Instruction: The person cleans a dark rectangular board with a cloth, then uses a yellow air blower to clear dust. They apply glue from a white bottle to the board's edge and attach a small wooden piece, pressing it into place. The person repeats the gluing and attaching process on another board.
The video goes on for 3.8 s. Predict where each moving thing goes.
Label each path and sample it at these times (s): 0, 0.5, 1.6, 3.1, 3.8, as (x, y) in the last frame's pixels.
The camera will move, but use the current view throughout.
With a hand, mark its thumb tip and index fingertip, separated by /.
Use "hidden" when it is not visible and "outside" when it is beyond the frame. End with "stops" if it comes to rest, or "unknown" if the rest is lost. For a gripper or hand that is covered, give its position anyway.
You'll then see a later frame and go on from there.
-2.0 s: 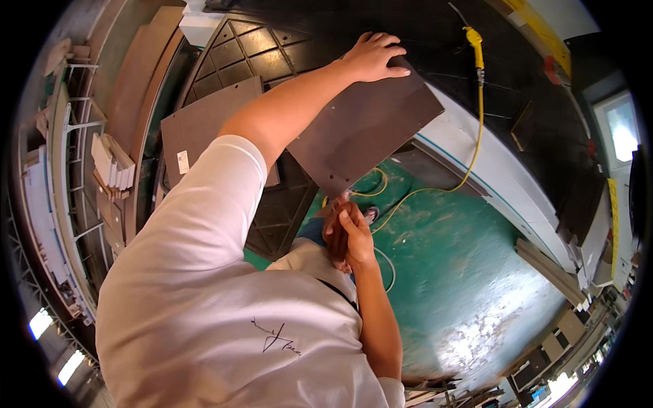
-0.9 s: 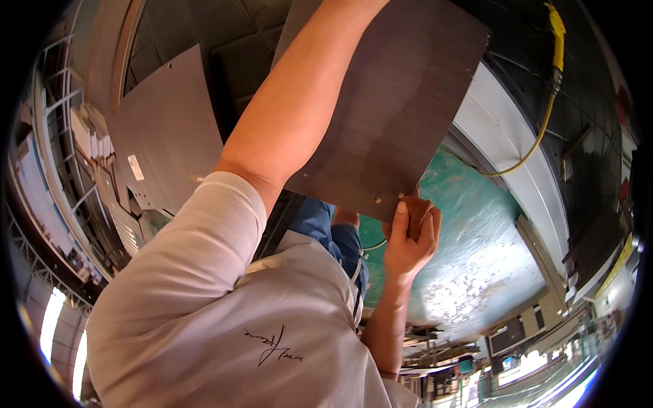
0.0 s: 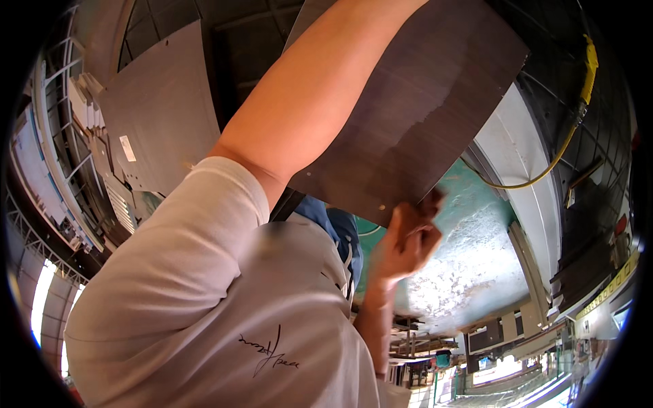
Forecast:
reddish-brown cloth: (420, 212) (433, 197) (419, 182) (468, 131) (494, 124)
right hand: (410, 191)/(411, 207) (416, 173)/(426, 188) (402, 166)/(412, 177) (436, 130)/(446, 143) (464, 116)/(473, 125)

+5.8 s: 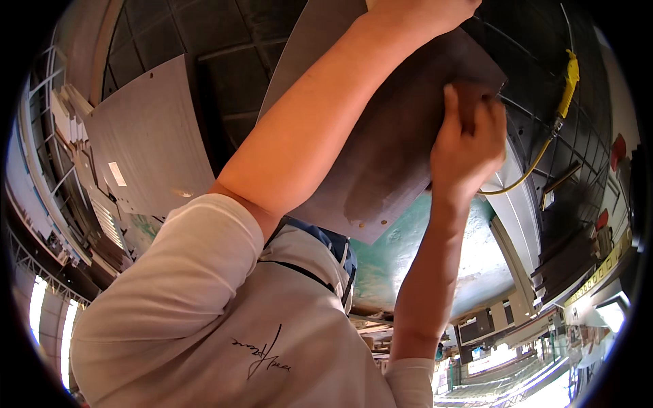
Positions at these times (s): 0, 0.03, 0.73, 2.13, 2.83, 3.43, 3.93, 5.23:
dark rectangular board: (380, 120) (381, 120) (385, 142) (389, 142) stops
reddish-brown cloth: (468, 100) (469, 100) (507, 146) (474, 180) (510, 149) (485, 168) (499, 157) (504, 138)
left hand: outside outside (496, 39)/(472, 36) stops
right hand: (447, 95)/(462, 101) (442, 108)/(456, 115) (493, 135)/(498, 143) (481, 149)/(486, 158) (487, 142)/(492, 148) (484, 146)/(487, 156) (489, 136)/(491, 147) (493, 133)/(495, 137)

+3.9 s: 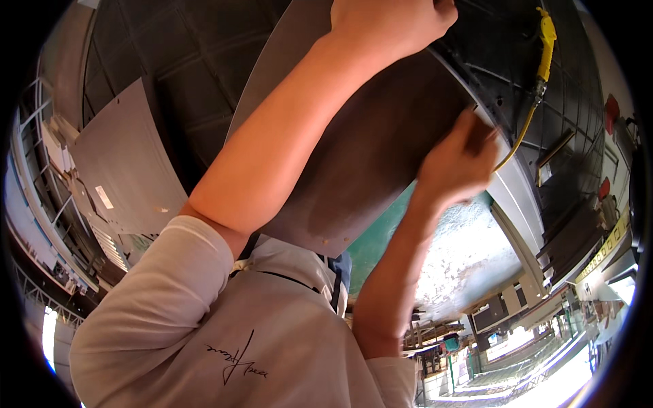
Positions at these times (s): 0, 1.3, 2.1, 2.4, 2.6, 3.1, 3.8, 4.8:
reddish-brown cloth: (480, 133) (480, 110) (452, 153) (453, 151) (440, 164) (447, 159) (479, 114) (432, 164)
right hand: (464, 110)/(469, 124) (468, 106)/(471, 111) (445, 119)/(446, 135) (443, 120)/(449, 132) (447, 121)/(452, 133) (438, 125)/(455, 125) (455, 105)/(465, 115) (429, 126)/(434, 141)

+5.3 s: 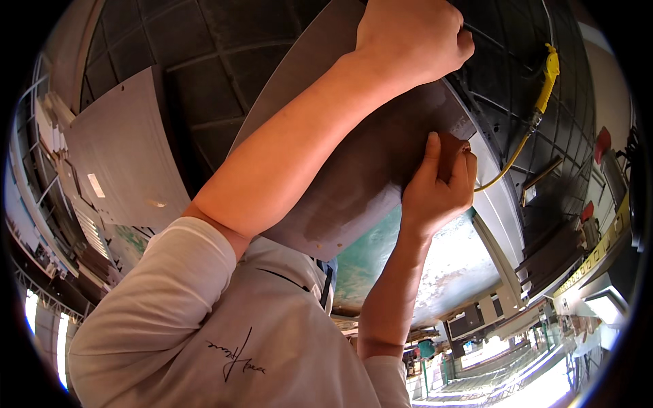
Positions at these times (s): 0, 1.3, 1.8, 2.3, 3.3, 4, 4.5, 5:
reddish-brown cloth: (450, 153) (459, 156) (463, 152) (472, 141) (455, 157) (460, 152) (474, 132) (475, 135)
right hand: (434, 134)/(443, 146) (444, 140)/(451, 148) (451, 126)/(457, 139) (453, 123)/(464, 133) (438, 138)/(445, 150) (439, 139)/(447, 151) (449, 119)/(460, 133) (447, 131)/(454, 144)

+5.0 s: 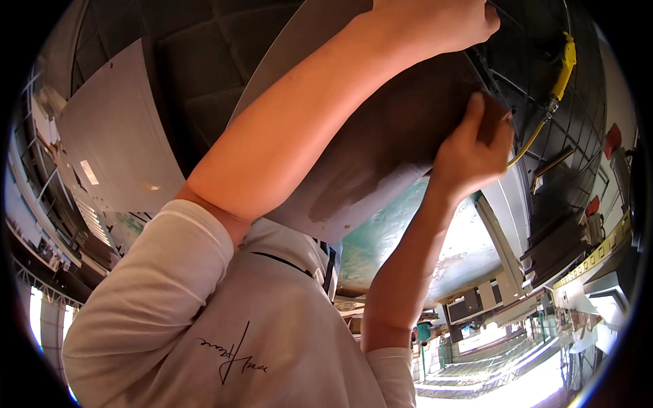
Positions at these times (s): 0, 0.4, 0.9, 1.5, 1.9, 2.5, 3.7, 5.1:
reddish-brown cloth: (493, 115) (446, 160) (460, 141) (460, 142) (494, 111) (492, 111) (490, 105) (473, 122)
right hand: (464, 108)/(470, 124) (440, 128)/(450, 135) (441, 119)/(450, 134) (456, 107)/(462, 125) (464, 97)/(474, 112) (464, 102)/(474, 114) (465, 86)/(477, 102) (450, 106)/(461, 119)

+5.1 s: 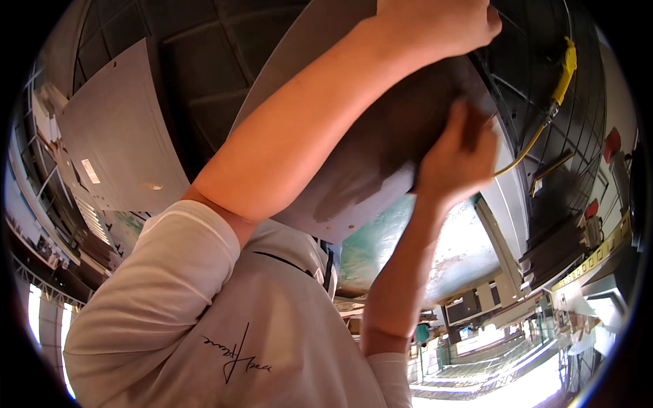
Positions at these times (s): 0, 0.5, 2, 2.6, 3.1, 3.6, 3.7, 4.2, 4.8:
reddish-brown cloth: (474, 124) (453, 149) (484, 109) (474, 127) (466, 139) (494, 101) (474, 140) (501, 107) (503, 118)
right hand: (452, 108)/(462, 121) (443, 110)/(453, 127) (454, 99)/(465, 114) (454, 104)/(464, 122) (449, 112)/(462, 124) (472, 84)/(484, 99) (459, 115)/(471, 127) (487, 87)/(495, 102) (483, 101)/(501, 112)

